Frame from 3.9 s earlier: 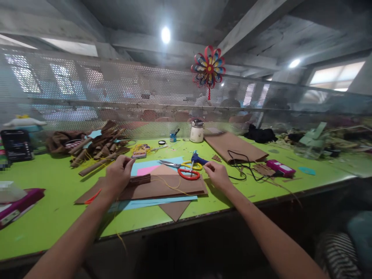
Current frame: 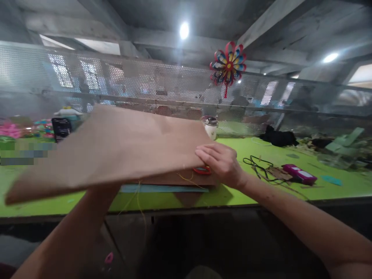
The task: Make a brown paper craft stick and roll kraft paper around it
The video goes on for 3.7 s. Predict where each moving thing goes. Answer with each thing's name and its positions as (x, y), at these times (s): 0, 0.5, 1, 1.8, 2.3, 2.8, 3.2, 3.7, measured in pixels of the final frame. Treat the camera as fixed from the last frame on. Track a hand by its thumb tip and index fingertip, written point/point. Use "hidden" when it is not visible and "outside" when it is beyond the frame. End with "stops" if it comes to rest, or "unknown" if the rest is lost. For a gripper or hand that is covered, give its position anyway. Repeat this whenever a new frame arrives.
large folded brown kraft paper sheet: (125, 151) (172, 170) (174, 170) (177, 138) (177, 153) (182, 164) (193, 170) (204, 184)
right hand: (206, 161)/(194, 154) (220, 183)/(205, 176) (224, 185)/(208, 177) (204, 172)/(196, 156) unknown

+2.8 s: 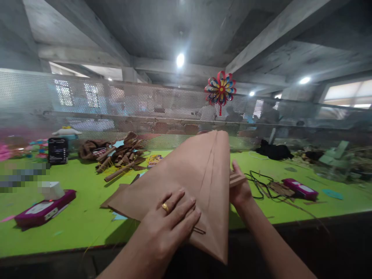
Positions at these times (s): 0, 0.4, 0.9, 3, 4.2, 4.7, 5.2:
large folded brown kraft paper sheet: (186, 184) (197, 191) (210, 205) (182, 180) stops
orange-red utility knife: (129, 197) (129, 197) (129, 197) (129, 197) hidden (197, 168) (229, 151)
left hand: (186, 232)/(201, 215) (221, 231)/(226, 209) (216, 199)/(232, 172) (125, 176)/(122, 179) unknown
right hand: (222, 164)/(209, 166) (216, 171)/(211, 162) (225, 165)/(215, 152) (250, 193)/(239, 187) (195, 202)/(191, 192) (202, 182)/(196, 184) (228, 157)/(229, 157)

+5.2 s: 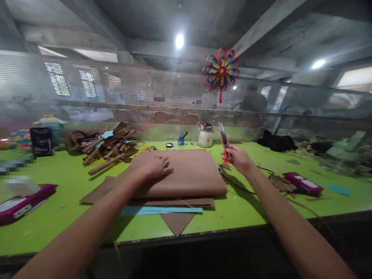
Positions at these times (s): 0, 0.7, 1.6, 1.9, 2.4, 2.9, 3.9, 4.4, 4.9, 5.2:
large folded brown kraft paper sheet: (179, 173) (179, 173) (176, 175) (173, 171) (167, 166) (169, 183) (165, 198) (162, 196) (164, 194) (167, 181)
orange-red utility knife: (225, 144) (211, 148) (213, 139) (224, 129) (241, 133) (241, 164) (229, 181) stops
right hand: (224, 151)/(226, 150) (211, 157)/(214, 156) (211, 148)/(214, 146) (217, 141)/(223, 139) (233, 142)/(239, 140) (238, 167)/(243, 167) (229, 202)/(234, 215) (223, 202)/(227, 211) (217, 201)/(216, 192) (208, 188)/(206, 184)

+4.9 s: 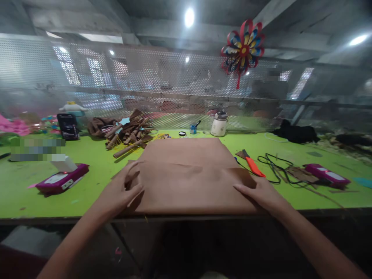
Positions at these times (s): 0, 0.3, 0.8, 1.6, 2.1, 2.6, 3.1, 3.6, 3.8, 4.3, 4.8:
large folded brown kraft paper sheet: (189, 174) (189, 164) (190, 165) (189, 169) (187, 169) (187, 170) (187, 172) (186, 168) (188, 168) stops
left hand: (142, 183)/(138, 164) (153, 168)/(151, 161) (144, 175)/(143, 167) (137, 187)/(142, 186) (140, 188)/(144, 187) (153, 190)/(155, 179) (195, 234)/(190, 197) (190, 226)/(192, 198) (189, 228)/(191, 200) (193, 227)/(190, 200) (194, 228)/(191, 200)
right hand: (236, 184)/(233, 176) (226, 172)/(222, 169) (235, 169)/(233, 163) (231, 175)/(230, 165) (192, 221)/(185, 195) (192, 224)/(185, 197) (194, 224)/(186, 198) (201, 226)/(193, 198) (203, 227)/(193, 201) (204, 227)/(193, 202) (209, 231)/(200, 202)

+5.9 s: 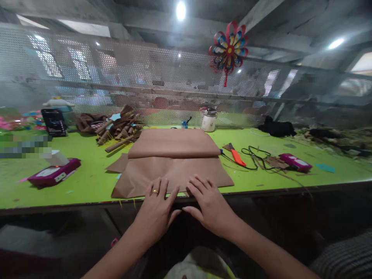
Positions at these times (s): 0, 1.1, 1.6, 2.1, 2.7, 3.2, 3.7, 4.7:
orange-red utility knife: (236, 156) (236, 156) (236, 156) (236, 156) (236, 156) (236, 156) (232, 151) (245, 167)
left hand: (177, 208)/(179, 188) (151, 226)/(150, 198) (118, 190)/(118, 180) (107, 190)/(111, 178) (158, 215)/(153, 192) (132, 194)/(130, 196) (199, 167)/(194, 166) (190, 158)/(189, 159)
right hand: (187, 208)/(187, 186) (191, 208)/(188, 190) (192, 208)/(188, 191) (194, 207)/(187, 190) (205, 207)/(204, 185) (233, 188)/(231, 179) (234, 154)/(235, 152) (240, 165)/(235, 170)

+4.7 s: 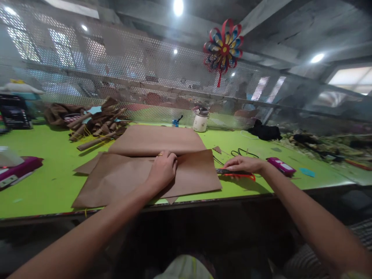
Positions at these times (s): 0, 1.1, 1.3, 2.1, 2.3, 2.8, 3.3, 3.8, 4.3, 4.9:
orange-red utility knife: (234, 173) (235, 188) (236, 189) (234, 191) (235, 192) (231, 193) (218, 193) (209, 196) (199, 198) (196, 196)
left hand: (176, 161)/(176, 162) (190, 175)/(190, 167) (190, 174)/(190, 167) (190, 175)/(191, 167) (190, 175)/(191, 168) (190, 174)/(191, 168) (190, 174)/(191, 169) (189, 175)/(190, 169) (189, 175)/(190, 169) (187, 172)/(184, 170)
right hand: (229, 171)/(224, 175) (238, 192)/(227, 184) (241, 193)/(230, 185) (238, 195)/(227, 187) (240, 198)/(229, 189) (236, 198)/(226, 190) (221, 199)/(215, 194) (212, 202)/(206, 195) (203, 206)/(196, 199) (198, 204)/(199, 199)

